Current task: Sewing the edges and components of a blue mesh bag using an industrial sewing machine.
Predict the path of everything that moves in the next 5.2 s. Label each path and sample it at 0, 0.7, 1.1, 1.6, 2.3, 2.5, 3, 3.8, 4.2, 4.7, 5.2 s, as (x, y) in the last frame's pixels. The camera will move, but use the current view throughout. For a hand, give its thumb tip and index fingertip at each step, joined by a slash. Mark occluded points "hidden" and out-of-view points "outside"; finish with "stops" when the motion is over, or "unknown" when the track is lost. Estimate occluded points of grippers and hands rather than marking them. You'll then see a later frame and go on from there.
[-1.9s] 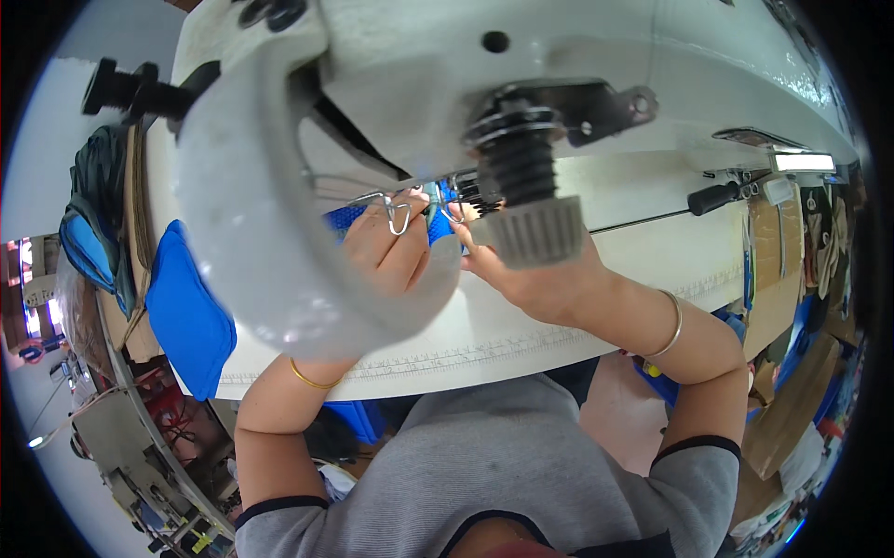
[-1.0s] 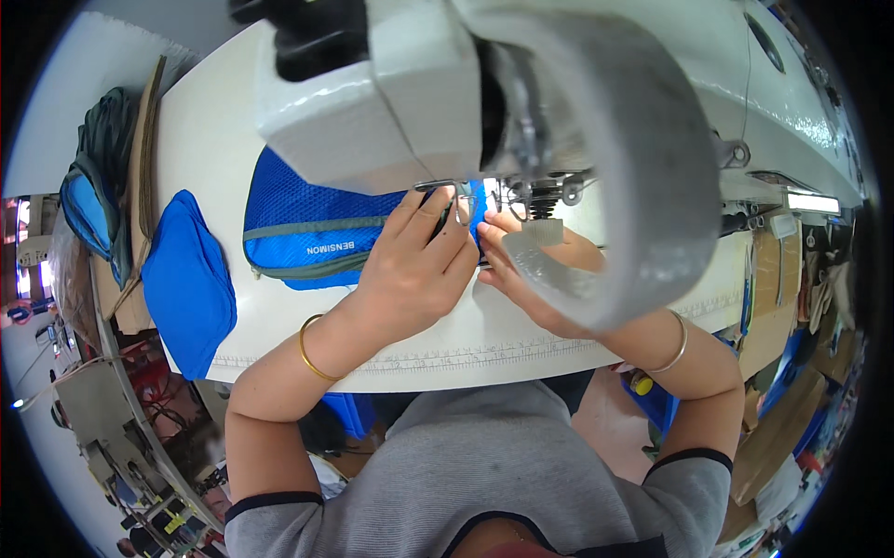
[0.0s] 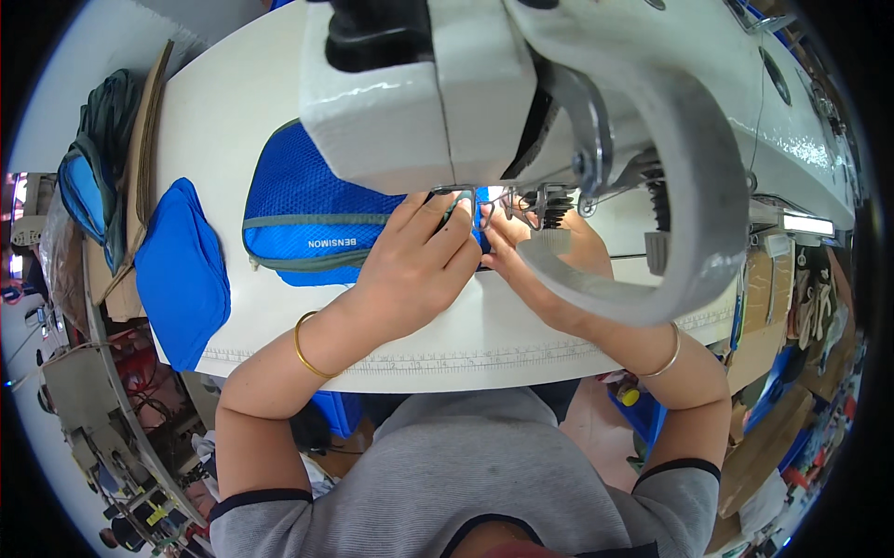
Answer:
blue mesh bag with grey zipper trim: (349, 212) (355, 198) (356, 197) (355, 205) (345, 195) (345, 188) (332, 170) (326, 149) (328, 177) (326, 186) (329, 194)
left hand: (459, 260)/(463, 241) (432, 249)/(443, 217) (439, 246)/(446, 223) (449, 264)/(459, 239) (460, 237)/(462, 221) (442, 229)/(453, 206) (428, 222)/(429, 188) (432, 195)/(433, 181) (448, 208)/(440, 198) (440, 204)/(439, 203) (443, 228)/(456, 203)
right hand: (501, 266)/(501, 250) (488, 277)/(485, 251) (489, 283)/(489, 253) (497, 275)/(501, 266) (503, 240)/(489, 216) (508, 245)/(513, 247) (497, 236)/(508, 236) (381, 303)/(381, 258) (390, 334)/(393, 289) (482, 263)/(483, 238) (485, 268)/(487, 247)

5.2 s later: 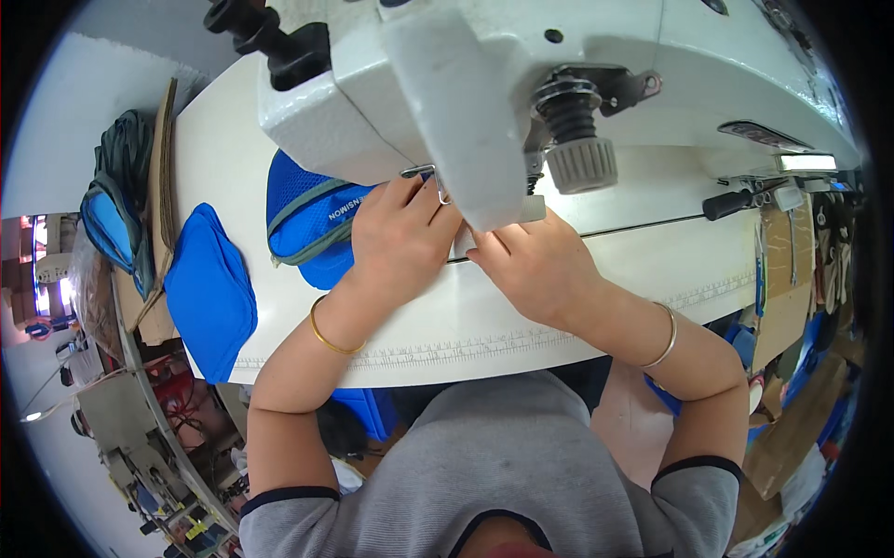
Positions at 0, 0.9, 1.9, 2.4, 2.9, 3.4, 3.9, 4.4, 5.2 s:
blue mesh bag with grey zipper trim: (335, 202) (343, 217) (330, 197) (335, 231) (339, 252) (341, 257) (344, 251) (353, 242) (363, 245)
left hand: (447, 221)/(454, 196) (451, 226)/(461, 210) (451, 186)/(448, 174) (452, 194)/(439, 195) (456, 195)/(440, 186) (452, 207)/(452, 203) (461, 219)/(459, 197) (463, 221)/(467, 202) (469, 233)/(476, 213)
right hand: (492, 255)/(491, 235) (499, 250)/(496, 226) (381, 336)/(380, 282) (456, 279)/(456, 239) (469, 284)/(467, 238) (473, 293)/(472, 243) (507, 235)/(491, 199) (509, 232)/(499, 203) (505, 226)/(501, 187)

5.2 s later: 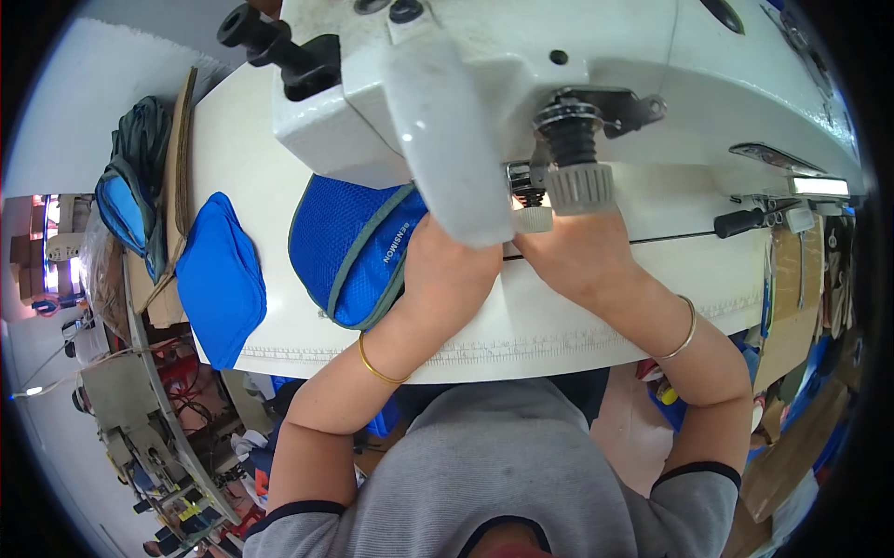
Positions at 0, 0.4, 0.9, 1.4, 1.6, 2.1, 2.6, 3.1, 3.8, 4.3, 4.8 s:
blue mesh bag with grey zipper trim: (374, 243) (372, 223) (398, 234) (402, 260) (408, 259) (433, 272) (416, 260) (427, 273) (412, 248) stops
left hand: (480, 237)/(488, 217) (449, 256)/(452, 221) (435, 322)/(449, 315) (460, 313)/(469, 292) (453, 293)/(463, 265) (436, 235)/(427, 212) (430, 171)/(420, 148) (447, 241)/(458, 214) (467, 322)/(487, 258) (471, 339)/(485, 265) (469, 345)/(491, 267)
right hand: (516, 232)/(513, 193) (512, 262)/(500, 223) (487, 348)/(478, 311) (461, 270)/(440, 286) (448, 278)/(431, 285) (494, 282)/(492, 302) (486, 281)/(479, 319) (477, 283)/(473, 319) (482, 285)/(479, 321) (509, 277)/(498, 243) (524, 271)/(509, 236)

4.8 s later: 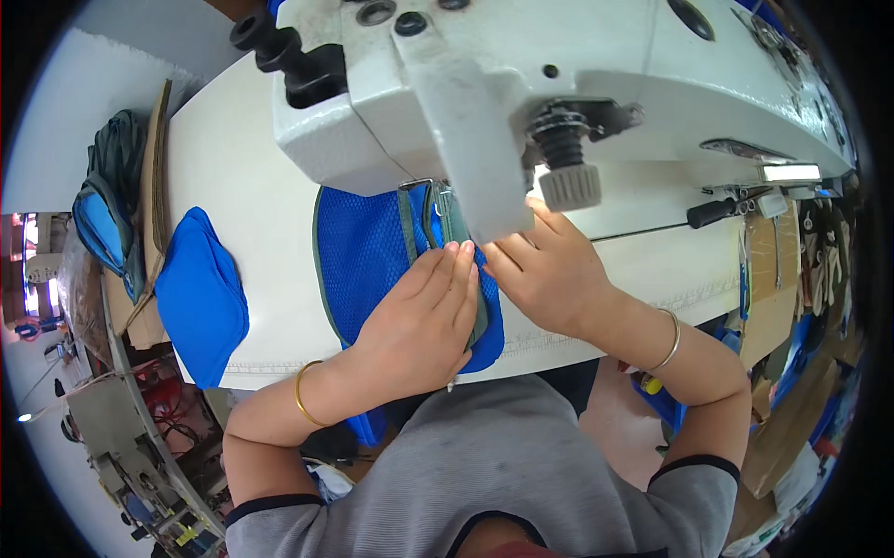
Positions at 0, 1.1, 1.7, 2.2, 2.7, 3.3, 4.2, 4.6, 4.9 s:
blue mesh bag with grey zipper trim: (398, 258) (390, 237) (383, 218) (392, 230) (403, 245) (385, 243) (394, 253) (399, 242) (404, 240)
left hand: (454, 347)/(472, 269) (458, 301)/(462, 239) (444, 284)/(451, 242) (402, 300)/(417, 279) (395, 284)/(403, 288) (373, 262)/(392, 247) (453, 286)/(455, 272) (445, 288)/(453, 270) (452, 293)/(464, 271)
right hand: (505, 271)/(488, 238) (503, 301)/(499, 272) (497, 269)/(489, 241) (471, 246)/(467, 230) (464, 245)/(461, 236) (468, 244)/(470, 243) (490, 313)/(478, 291) (526, 264)/(526, 222) (508, 303)/(491, 279)

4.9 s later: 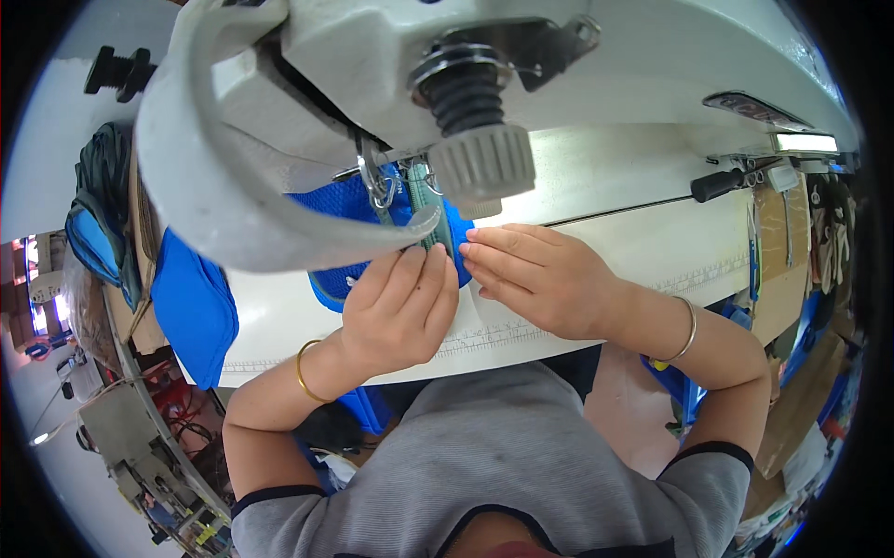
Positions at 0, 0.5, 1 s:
blue mesh bag with grey zipper trim: (380, 230) (332, 263) (367, 214)

